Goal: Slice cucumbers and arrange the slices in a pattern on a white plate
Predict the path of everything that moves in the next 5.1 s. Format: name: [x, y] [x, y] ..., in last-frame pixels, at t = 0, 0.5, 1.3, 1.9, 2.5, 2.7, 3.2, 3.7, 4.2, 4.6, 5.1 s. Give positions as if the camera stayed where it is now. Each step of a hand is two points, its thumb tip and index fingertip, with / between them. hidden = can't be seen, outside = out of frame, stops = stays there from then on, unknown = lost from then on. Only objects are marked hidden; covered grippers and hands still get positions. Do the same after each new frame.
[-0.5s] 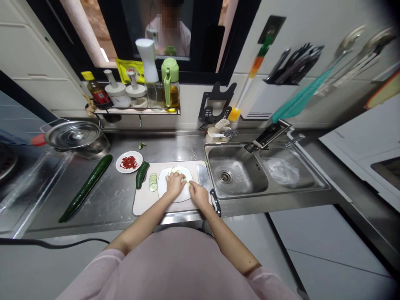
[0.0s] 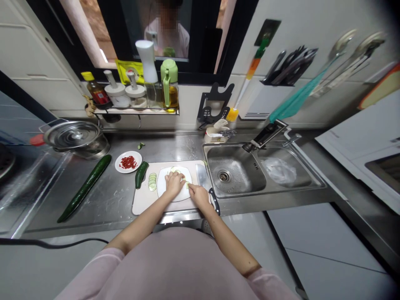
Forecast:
thin cucumber slice: [152, 187] [152, 187] [152, 187] [152, 187] [152, 187] [152, 187] [151, 186] [163, 183] [166, 185] [165, 180] [163, 177]
left hand: [184, 179]/[184, 178] [184, 179]/[183, 177] [157, 197]/[158, 195] [150, 189]/[147, 188] [151, 187]/[148, 188] [152, 187]/[148, 188] [151, 184]/[150, 183] [160, 181]/[161, 178] [159, 180]/[162, 180] [164, 182]/[162, 174] [164, 181]/[160, 171]
right hand: [190, 189]/[188, 185] [191, 187]/[190, 183] [197, 184]/[195, 181] [195, 185]/[193, 184] [194, 187]/[192, 186] [194, 188]/[192, 186] [194, 189]/[192, 187] [172, 180]/[171, 177] [168, 181]/[167, 182] stops

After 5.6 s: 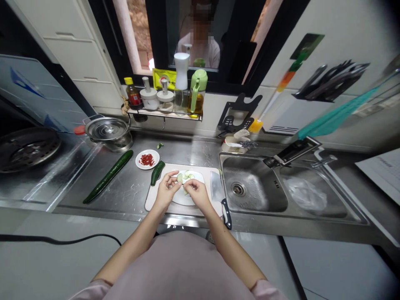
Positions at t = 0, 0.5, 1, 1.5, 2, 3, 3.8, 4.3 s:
thin cucumber slice: [181, 178] [182, 180] [188, 181] [196, 185] [197, 187] stops
left hand: [183, 182]/[178, 172] [183, 183]/[180, 173] [187, 183]/[183, 178] [193, 186]/[192, 183] stops
right hand: [185, 185]/[184, 187] [186, 185]/[185, 187] [192, 184]/[193, 185] [199, 184]/[200, 184] [201, 186]/[202, 184] [201, 190]/[201, 189] [200, 190]/[199, 188] [207, 189]/[207, 186]

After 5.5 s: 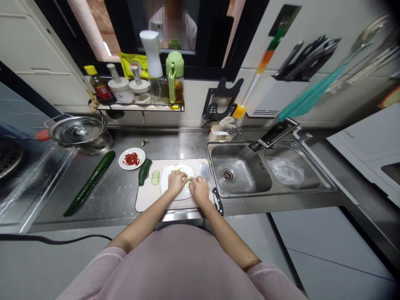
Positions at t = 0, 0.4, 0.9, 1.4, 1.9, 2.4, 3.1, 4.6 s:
thin cucumber slice: [154, 182] [154, 182] [154, 182] [154, 182] [154, 182] [156, 180] [157, 172] [170, 175]
left hand: [187, 178]/[187, 178] [187, 178]/[187, 177] [182, 179]/[182, 180] [152, 187]/[150, 183] [154, 185]/[152, 182] [154, 184]/[154, 181] [155, 171]/[153, 167] [171, 177]/[167, 166]
right hand: [190, 183]/[190, 181] [189, 185]/[189, 184] [194, 183]/[193, 182] [194, 183]/[192, 185] [195, 185]/[192, 187] [193, 185]/[190, 187] [181, 171]/[181, 169] [175, 178]/[175, 180]

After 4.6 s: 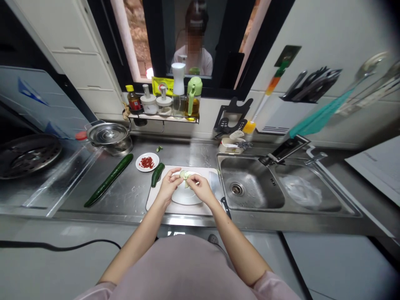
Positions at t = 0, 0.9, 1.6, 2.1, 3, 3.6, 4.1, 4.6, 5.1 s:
thin cucumber slice: [184, 176] [187, 180] [187, 196] stops
left hand: [185, 177]/[181, 169] [187, 181]/[185, 174] [184, 193]/[187, 186] [183, 193]/[186, 187] [184, 193]/[185, 191] [171, 186]/[172, 184] [166, 192]/[166, 192] [168, 192]/[168, 192] [165, 192]/[165, 191]
right hand: [187, 179]/[187, 183] [189, 184]/[189, 186] [190, 196]/[190, 199] [189, 197]/[189, 196] [189, 200]/[189, 199] [198, 193]/[195, 190] [208, 191]/[204, 190] stops

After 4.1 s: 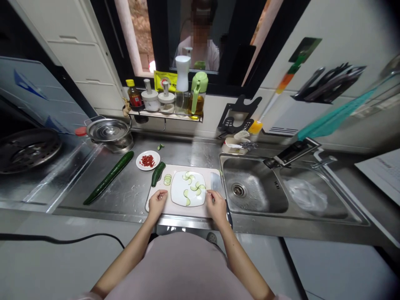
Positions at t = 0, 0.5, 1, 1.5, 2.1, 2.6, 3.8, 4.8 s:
thin cucumber slice: [167, 182] [167, 182] [167, 182] [167, 182] [166, 180] [183, 182] [188, 180] [185, 178]
left hand: [166, 193]/[166, 192] [168, 193]/[168, 192] [165, 192]/[165, 191] [164, 188]/[163, 185] [168, 180]/[166, 180] [182, 180]/[180, 177] [186, 181]/[186, 182] [183, 180]/[182, 176]
right hand: [209, 194]/[206, 192] [211, 195]/[207, 193] [208, 196]/[204, 193] [207, 198]/[204, 195] [207, 198]/[204, 195] [188, 182]/[187, 179] [190, 180]/[190, 182] [187, 178]/[189, 181]

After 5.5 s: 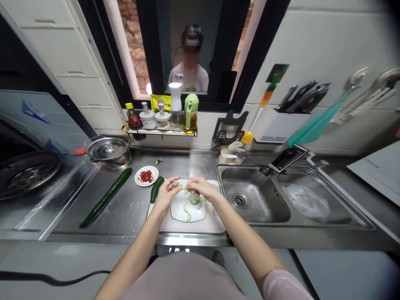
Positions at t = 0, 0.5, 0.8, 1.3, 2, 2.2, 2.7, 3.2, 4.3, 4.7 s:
thin cucumber slice: [184, 187] [183, 199] [184, 208] stops
left hand: [183, 185]/[180, 177] [181, 199]/[178, 198] [181, 208]/[179, 207] [181, 211]/[182, 212] [180, 211]/[182, 212] [180, 211]/[182, 212] [183, 209]/[183, 209] [185, 209]/[183, 210] [186, 209]/[184, 210] [173, 199]/[172, 195]
right hand: [188, 187]/[188, 188] [184, 198]/[189, 199] [186, 205]/[187, 206] [189, 208]/[189, 209] [190, 208]/[189, 209] [190, 209]/[189, 209] [195, 208]/[196, 207] [194, 211]/[196, 210] [193, 209]/[195, 209] [196, 207]/[198, 210]

